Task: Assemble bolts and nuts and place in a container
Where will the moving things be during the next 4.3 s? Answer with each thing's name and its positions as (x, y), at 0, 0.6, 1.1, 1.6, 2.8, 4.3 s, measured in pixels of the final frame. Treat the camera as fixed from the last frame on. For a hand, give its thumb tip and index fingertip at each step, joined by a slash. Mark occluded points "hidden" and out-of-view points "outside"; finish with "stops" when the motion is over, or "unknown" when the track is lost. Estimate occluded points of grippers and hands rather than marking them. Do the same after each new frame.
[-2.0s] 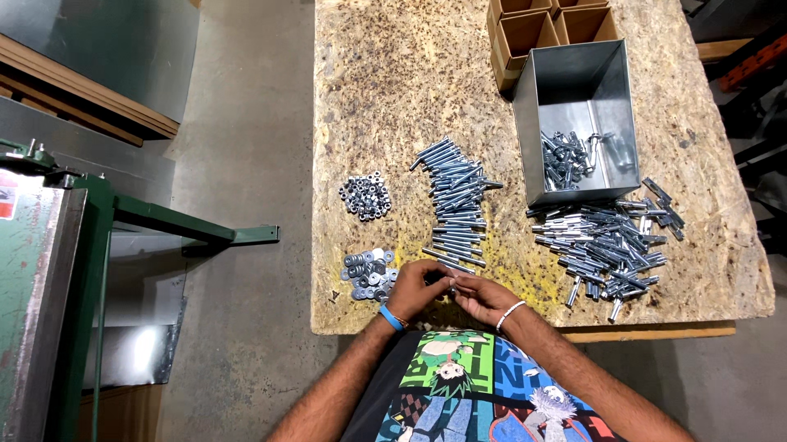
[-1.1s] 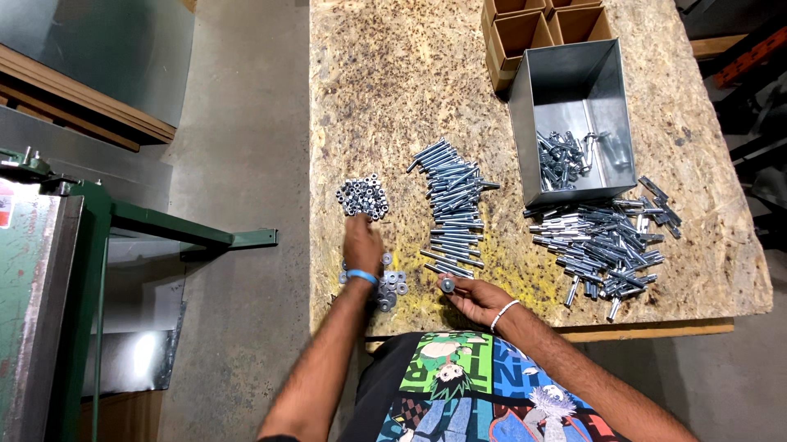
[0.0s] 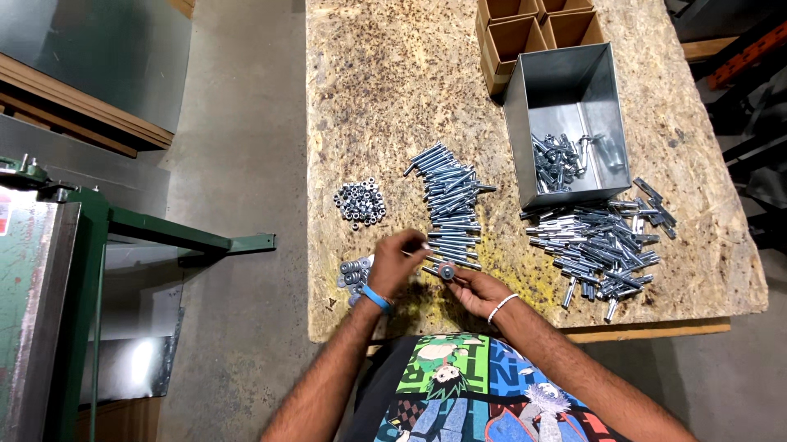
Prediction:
steel anchor bolt with sleeve and washer: (448, 273) (447, 272) (450, 278) (453, 276) (459, 256) hidden
left hand: (428, 247)/(423, 237) (449, 279)/(447, 271) (447, 275)/(460, 271) (450, 274)/(452, 281) (450, 268)/(459, 257) (428, 275)/(427, 266)
right hand: (449, 266)/(446, 265) (449, 264)/(447, 265) (452, 269)/(450, 268) (451, 267)/(448, 266) (463, 252)/(461, 251) (535, 248)/(538, 234)

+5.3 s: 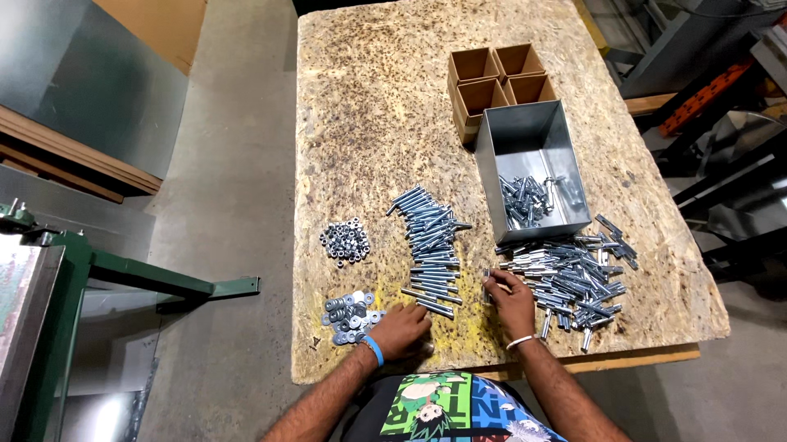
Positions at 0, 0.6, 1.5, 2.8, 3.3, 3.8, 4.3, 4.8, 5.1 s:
steel anchor sleeve: (487, 286) (447, 308) (455, 307) (445, 307) (442, 303) (440, 310) stops
threaded steel bolt: (434, 309) (409, 269) (454, 304) (445, 305) (441, 301) (440, 308) stops
left hand: (432, 340)/(422, 327) (409, 275)/(400, 261) (360, 269)/(352, 261) (368, 284)/(365, 276) (377, 293)/(373, 291) (437, 305)/(438, 295) (384, 316)/(380, 306) (377, 311)/(372, 306) (377, 302)/(370, 297)
right hand: (483, 281)/(489, 271) (442, 299)/(441, 286) (455, 303)/(448, 293) (448, 300)/(447, 298) (444, 296)/(443, 295) (440, 300)/(439, 298) stops

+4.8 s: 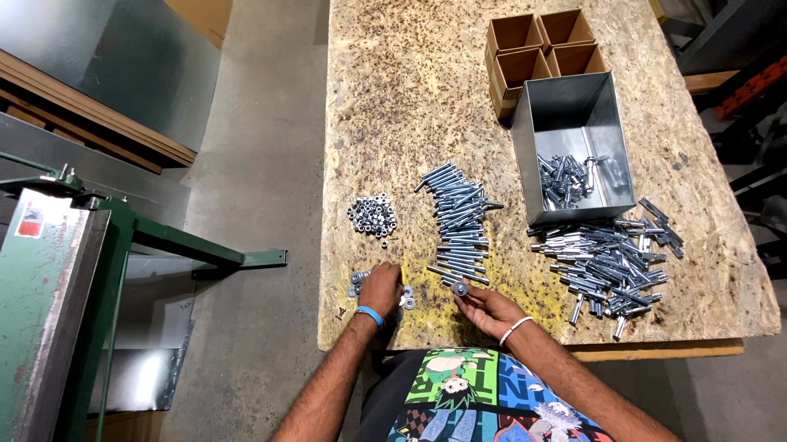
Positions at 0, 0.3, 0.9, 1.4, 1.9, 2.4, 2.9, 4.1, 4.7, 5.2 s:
steel anchor sleeve: (460, 290) (459, 290) (462, 287) (465, 287) (467, 286) (467, 286) (467, 280) (492, 255) (552, 179) (585, 183)
threaded steel bolt: (460, 289) (459, 288) (462, 286) (465, 286) (467, 285) (467, 281) (467, 278) hidden (552, 179) (585, 183)
steel hex nut: (384, 244) (384, 244) (445, 272) (463, 283) hidden hidden hidden hidden hidden hidden
left hand: (401, 287)/(396, 282) (402, 277)/(395, 272) (444, 273)/(443, 260) (468, 290)/(463, 285) (461, 290)/(463, 292) (466, 287)/(461, 286) (472, 285)/(456, 280) (470, 289)/(476, 285) (449, 288)/(456, 263) (450, 291)/(456, 265)
right hand: (465, 285)/(462, 283) (465, 283)/(462, 281) (468, 281)/(465, 279) (468, 279)/(465, 278) (467, 279)/(464, 279) (466, 281)/(464, 279) (468, 278)/(467, 276) (486, 243)/(488, 252) (572, 175)/(573, 178) (589, 176)/(590, 173)

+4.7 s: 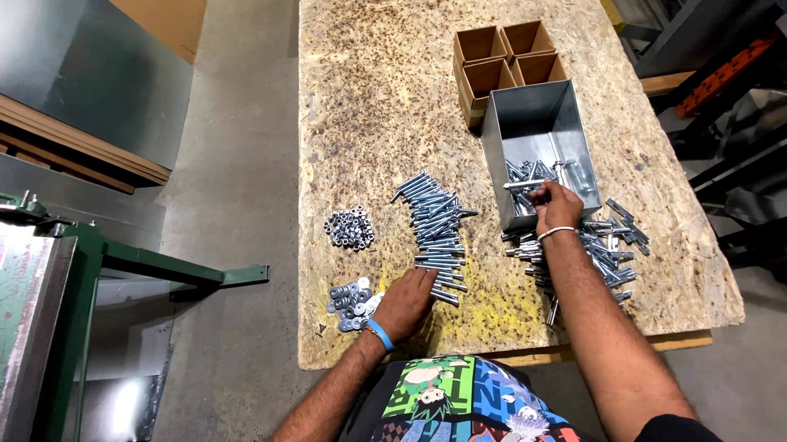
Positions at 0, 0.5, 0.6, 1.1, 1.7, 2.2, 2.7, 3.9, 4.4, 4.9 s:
steel anchor sleeve: (525, 184) (556, 187) (564, 188) hidden hidden hidden hidden hidden hidden hidden
threaded steel bolt: (525, 184) (556, 187) (564, 188) hidden hidden hidden hidden hidden hidden hidden
steel anchor sleeve: hidden hidden hidden (514, 256) (494, 275) (445, 312) (426, 323) (444, 302) (433, 295) (429, 298)
threaded steel bolt: (444, 297) (444, 297) (444, 297) (444, 297) (453, 300) (426, 283) (408, 290) (440, 300) (431, 291) (427, 294)
left hand: (430, 298)/(436, 272) (432, 301)/(436, 275) (432, 301)/(436, 275) (418, 290)/(418, 282) (447, 298)/(446, 297) (423, 269)/(412, 250) (410, 282)/(402, 267) (384, 303)/(377, 293) (427, 288)/(425, 283) (398, 268)/(398, 261)
right hand: (543, 180)/(544, 183) (560, 181)/(559, 177) (554, 186)/(574, 177) (514, 260)/(514, 248) (496, 273)/(496, 263) (440, 305)/(437, 294) (420, 315)/(416, 297) (446, 297)/(444, 295) (438, 289)/(436, 289) (435, 293)/(432, 291)

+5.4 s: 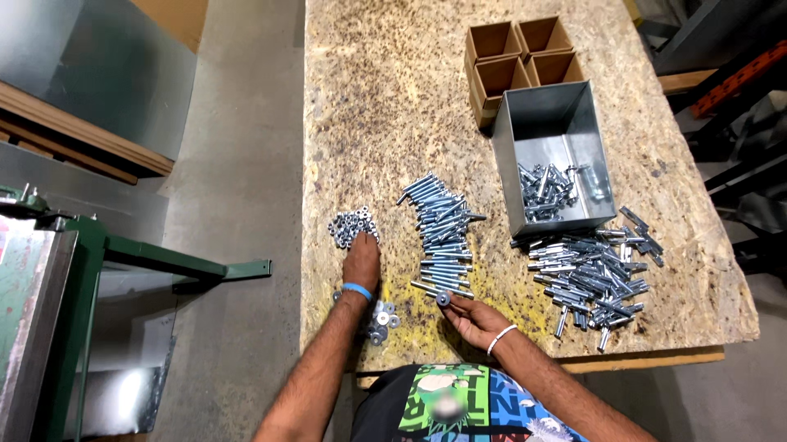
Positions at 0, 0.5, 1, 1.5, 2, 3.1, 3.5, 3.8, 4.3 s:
flat steel washer: (443, 300) (443, 298) (449, 301) hidden hidden (455, 289) (454, 293) (452, 295) hidden
left hand: (375, 253)/(372, 242) (436, 292)/(432, 286) (444, 310)/(450, 301) (449, 317)/(451, 312) (448, 314)/(445, 314) (454, 300)/(454, 293) (451, 307)/(453, 300) (451, 308)/(452, 301) (449, 311)/(456, 312)

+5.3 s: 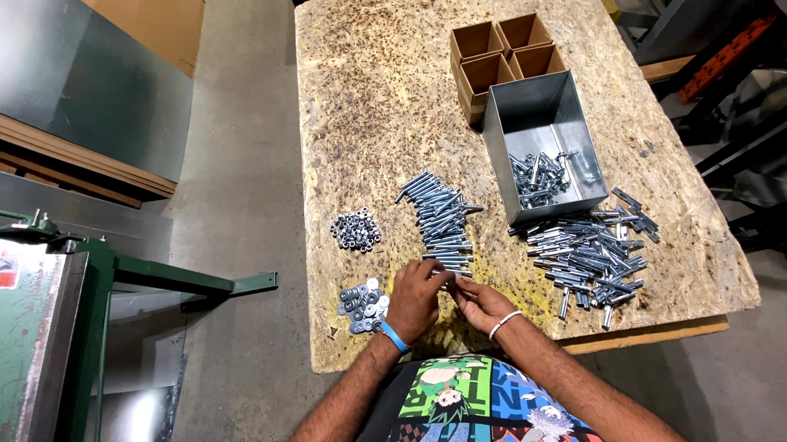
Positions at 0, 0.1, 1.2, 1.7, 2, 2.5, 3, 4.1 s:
steel anchor sleeve: (454, 279) (456, 281) (570, 188) (540, 163) hidden hidden hidden hidden
threaded steel bolt: (454, 279) (456, 281) (570, 188) (540, 163) hidden hidden hidden hidden
steel anchor sleeve: hidden hidden hidden hidden hidden (569, 291) (650, 336) (650, 336)
left hand: (443, 285)/(446, 280) (450, 283)/(439, 277) (428, 293)/(437, 273) (422, 295)/(427, 275) (416, 297)/(421, 284) (456, 290)/(456, 290) (456, 287)/(458, 283) (524, 362)/(549, 345)
right hand: (457, 277)/(457, 275) (457, 277)/(457, 275) (552, 180)/(570, 184) (531, 180)/(543, 162) (552, 230)/(566, 230) (561, 295)/(572, 291) (692, 341)/(675, 339) (646, 333)/(654, 333)

